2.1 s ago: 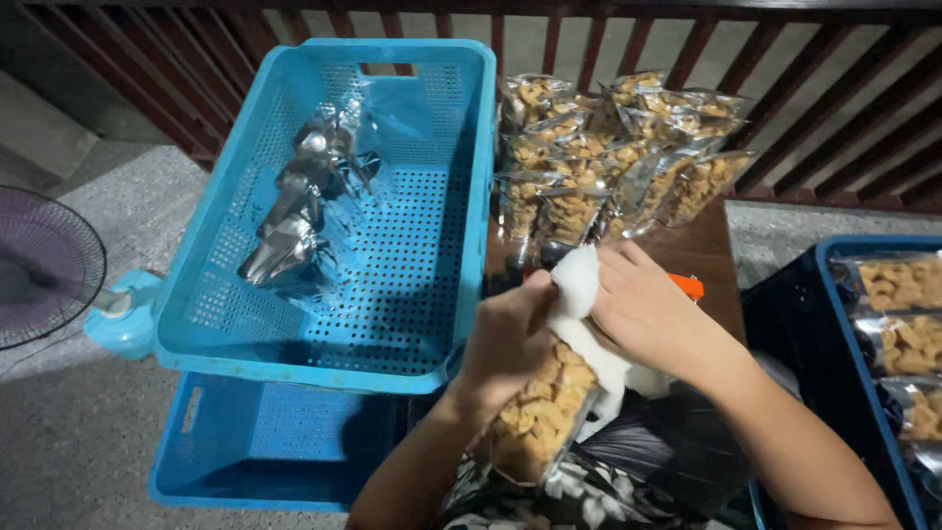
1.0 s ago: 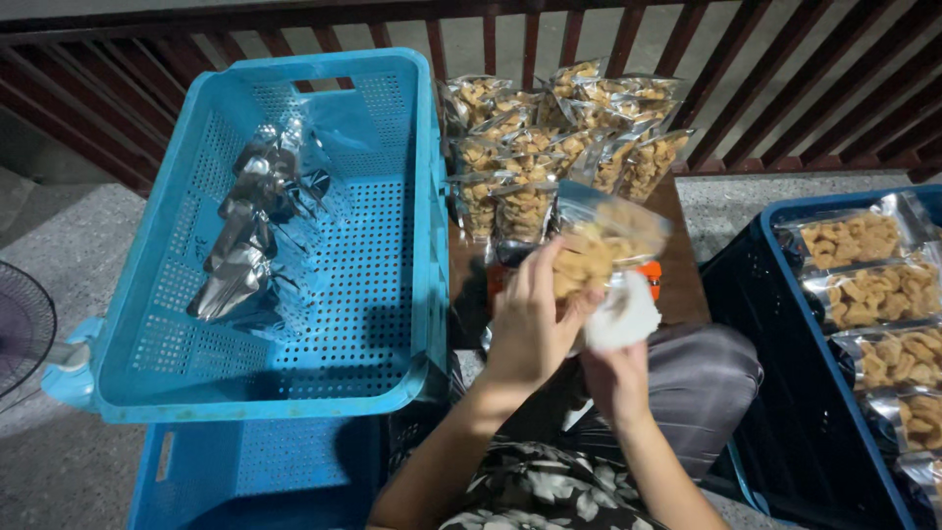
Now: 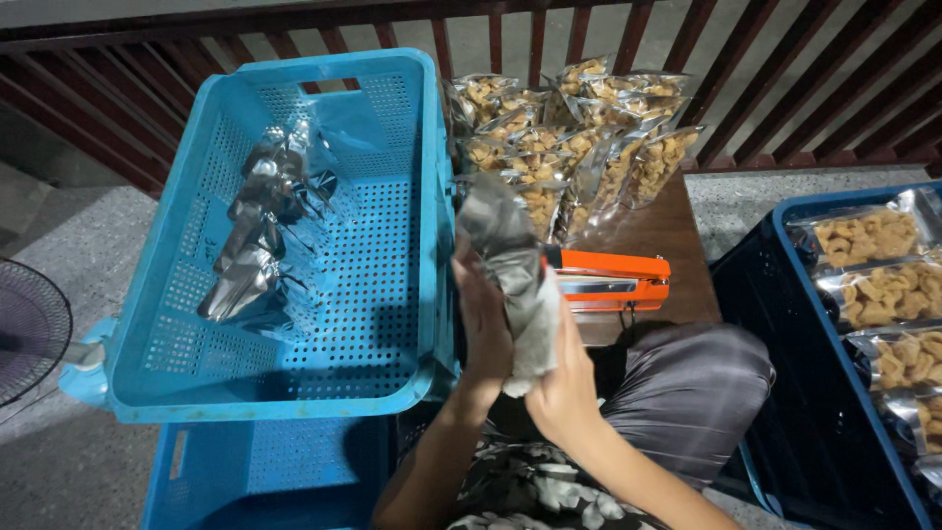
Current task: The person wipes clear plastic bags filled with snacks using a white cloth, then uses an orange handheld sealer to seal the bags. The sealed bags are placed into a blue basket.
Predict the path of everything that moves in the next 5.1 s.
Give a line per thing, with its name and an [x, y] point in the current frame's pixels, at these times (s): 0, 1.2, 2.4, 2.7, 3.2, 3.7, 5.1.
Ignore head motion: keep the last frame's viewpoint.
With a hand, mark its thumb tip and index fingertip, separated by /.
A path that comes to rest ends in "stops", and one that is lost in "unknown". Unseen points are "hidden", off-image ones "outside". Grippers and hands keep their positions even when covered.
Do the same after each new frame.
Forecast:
white cloth: [536, 336] [615, 359] [675, 290] [664, 269] [638, 259] [626, 244] [361, 203]
clear foil-backed snack bag: [503, 258] [570, 284] [701, 150] [649, 173] [619, 165] [608, 187] [608, 187]
clear foil-backed snack bag: [287, 147] [287, 147] [287, 147] [287, 147] [287, 147] [287, 147] [268, 157]
left hand: [477, 271]/[481, 235] [520, 255]/[518, 236] [722, 148]/[702, 95] [662, 202]/[699, 149] [621, 199]/[633, 152] [637, 228]/[629, 202] [272, 173]/[259, 176]
right hand: [532, 348]/[555, 275] [597, 380]/[622, 338] [666, 277]/[718, 187] [659, 213]/[687, 169] [627, 209]/[636, 173] [643, 211]/[652, 203] [370, 151]/[343, 157]

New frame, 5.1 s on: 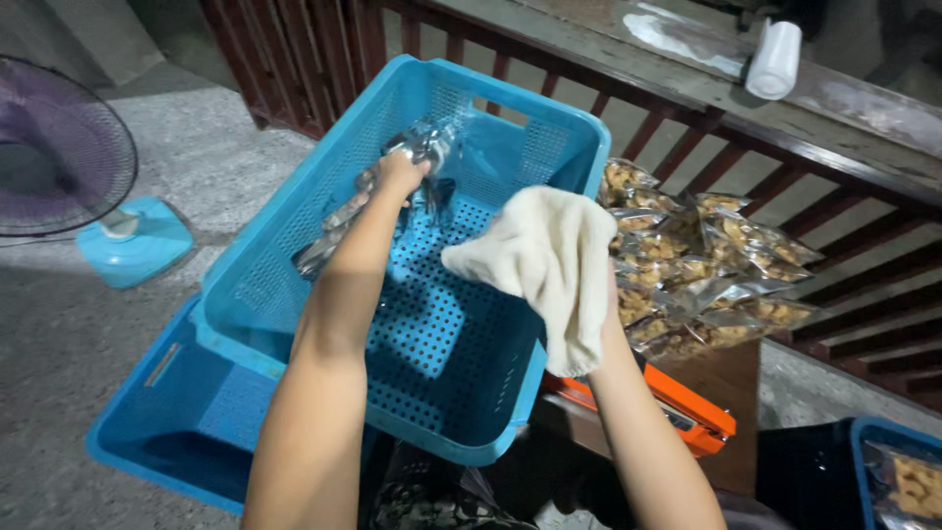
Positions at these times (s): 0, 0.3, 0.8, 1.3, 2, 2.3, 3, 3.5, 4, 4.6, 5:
white cloth: [548, 265] [585, 278] [567, 267] [794, 506] outside outside outside outside outside outside outside
clear foil-backed snack bag: [430, 150] [436, 157] [504, 248] [693, 396] outside outside outside outside outside outside outside
left hand: [430, 167]/[415, 162] [448, 179]/[434, 181] [509, 196]/[507, 200] outside/[825, 481] [750, 495]/[729, 467] [732, 493]/[719, 463] [722, 527]/[772, 505] [734, 493]/[754, 496] [737, 472]/[747, 479] [736, 462]/[711, 470] [740, 495]/[749, 484]
right hand: [586, 225]/[556, 216] [600, 222]/[569, 211] [583, 216]/[544, 203] [779, 472]/[770, 451] outside outside outside outside outside/[789, 517] [828, 522]/[846, 515] [756, 521]/[759, 482]

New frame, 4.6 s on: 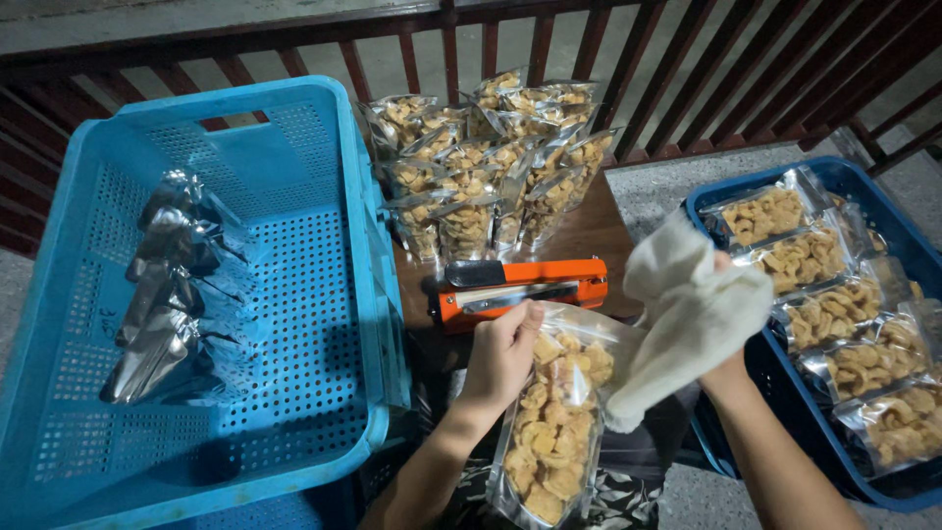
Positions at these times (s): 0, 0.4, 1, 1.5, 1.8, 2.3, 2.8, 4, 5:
white cloth: [684, 317] [600, 353] [616, 354] [610, 349] [629, 299] [616, 323] [553, 311] [549, 348] [555, 365]
clear foil-backed snack bag: [556, 412] [549, 426] [541, 400] [530, 382] [555, 350] [563, 321] [544, 333] [495, 265] [538, 261]
left hand: [540, 305]/[540, 320] [564, 325]/[568, 311] [559, 297]/[563, 291] [529, 266]/[529, 281] [504, 251]/[511, 267] [555, 283]/[539, 252] [554, 338]/[563, 280] [468, 259]/[498, 251] [540, 287]/[523, 256]
right hand: [656, 291]/[668, 275] [586, 335]/[575, 304] [613, 332]/[588, 297] [609, 314]/[597, 288] [628, 307]/[611, 305] [569, 345]/[569, 320] [553, 290]/[561, 240] [567, 348]/[586, 285] [551, 302]/[596, 252]

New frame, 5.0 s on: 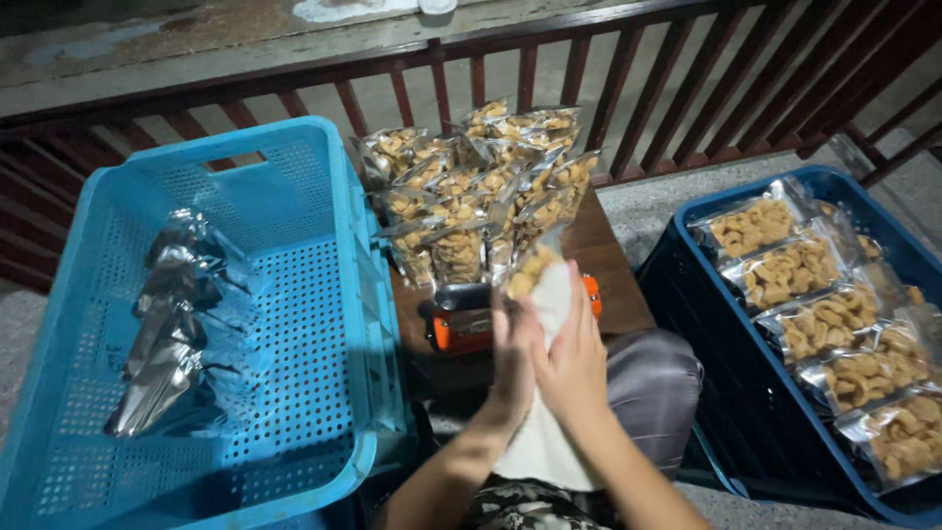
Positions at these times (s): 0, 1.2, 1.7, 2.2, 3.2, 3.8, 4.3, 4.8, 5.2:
white cloth: [542, 383] [590, 295] [570, 285] [491, 332] [338, 343] [477, 376] [579, 426] [544, 400] [519, 422]
clear foil-backed snack bag: [530, 280] [577, 214] stops
clear foil-backed snack bag: [159, 397] [159, 397] [159, 397] [159, 397] [185, 402] [334, 396] [494, 461] [477, 469] [461, 487]
left hand: [526, 306]/[510, 276] [574, 215]/[581, 184] [553, 257]/[543, 252] [463, 334]/[453, 330] [201, 353]/[197, 369] [434, 421]/[377, 358] [518, 358]/[517, 359] [490, 368]/[483, 350] [478, 372]/[486, 357]
right hand: [535, 320]/[575, 269] [598, 204]/[595, 203] [582, 247]/[576, 232] [502, 271]/[520, 257] [304, 306]/[289, 295] [430, 362]/[417, 332] [539, 371]/[538, 364] [533, 386]/[527, 359] [514, 375]/[505, 358]

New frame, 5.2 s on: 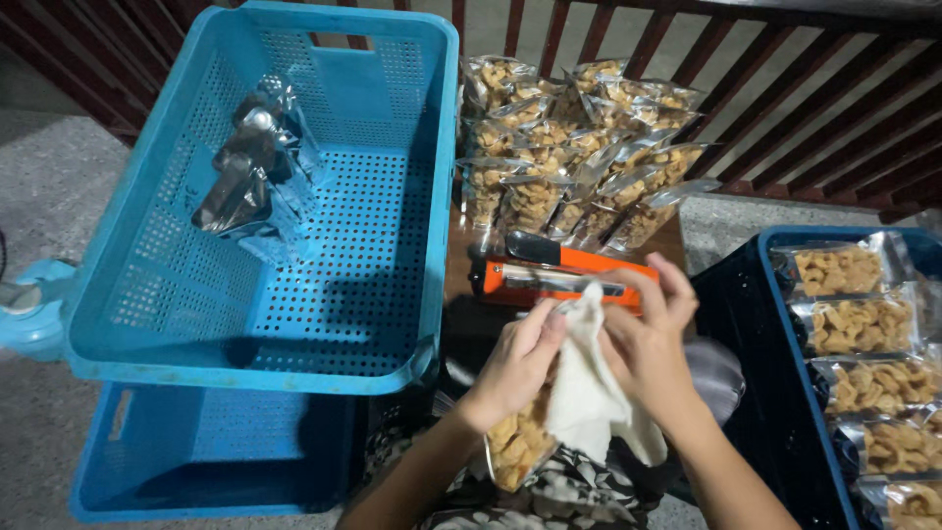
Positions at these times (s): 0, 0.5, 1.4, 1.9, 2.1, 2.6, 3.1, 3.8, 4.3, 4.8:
white cloth: [589, 380] [584, 378] [628, 364] [607, 379] [609, 370] [614, 374] [632, 351] [579, 339] [645, 301] [559, 363]
clear foil-backed snack bag: [523, 420] [527, 419] [548, 395] [541, 414] [542, 409] [555, 405] [571, 356] [572, 277] [606, 286] [504, 256]
left hand: [566, 320]/[570, 310] [560, 314]/[569, 313] [555, 317]/[553, 320] [573, 318]/[582, 294] [571, 313]/[587, 302] [586, 310]/[598, 299] [587, 263]/[580, 273] [540, 258]/[566, 239] [606, 344]/[582, 261] [458, 264]/[534, 241]
right hand: [595, 335]/[593, 316] [595, 361]/[595, 324] [631, 356]/[642, 318] [599, 331]/[597, 303] [601, 331]/[603, 299] [620, 337]/[624, 305] [632, 324]/[640, 303] [551, 383]/[578, 337] [588, 275]/[623, 209] [568, 332]/[585, 300]

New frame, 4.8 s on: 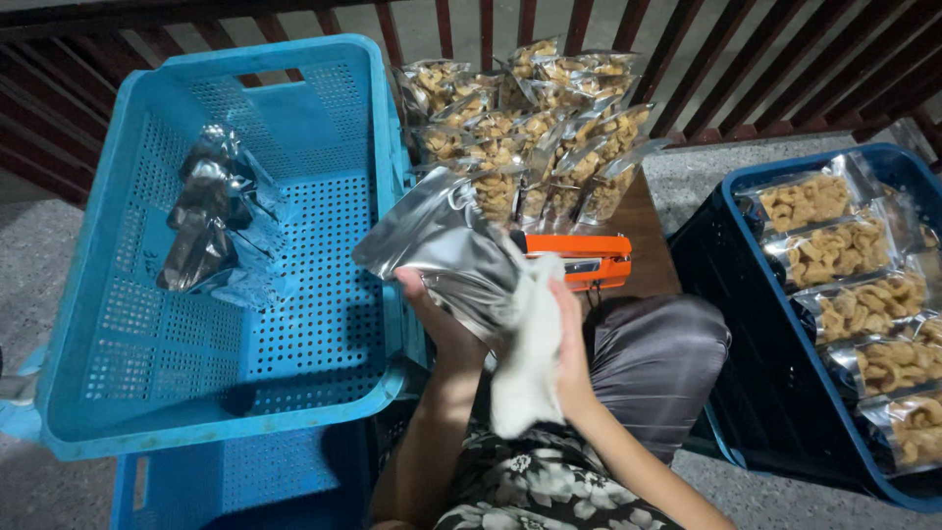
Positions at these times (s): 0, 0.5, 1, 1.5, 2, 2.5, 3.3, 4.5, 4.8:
white cloth: [530, 350] [557, 324] [567, 312] [627, 298] [524, 259] [527, 268] [422, 276] [568, 305] [582, 329]
clear foil-backed snack bag: [449, 258] [500, 244] [552, 231] [528, 135] [479, 213] [455, 224] stops
clear foil-backed snack bag: [203, 259] [203, 259] [203, 259] [203, 259] [203, 259] [203, 259] [203, 259] [499, 278] [505, 390]
left hand: [399, 275]/[474, 237] [448, 243]/[493, 219] [555, 253]/[543, 219] [514, 165]/[520, 100] [455, 213]/[476, 190] [485, 231]/[452, 208] [339, 198]/[333, 190] [501, 309]/[500, 303] [531, 302]/[498, 268]
right hand: [532, 318]/[546, 283] [528, 378]/[519, 346] [545, 279]/[578, 238] [602, 233]/[653, 149] [507, 205]/[508, 200] [511, 221]/[517, 188] [425, 267]/[420, 229] [516, 302]/[553, 250] [574, 316]/[585, 290]

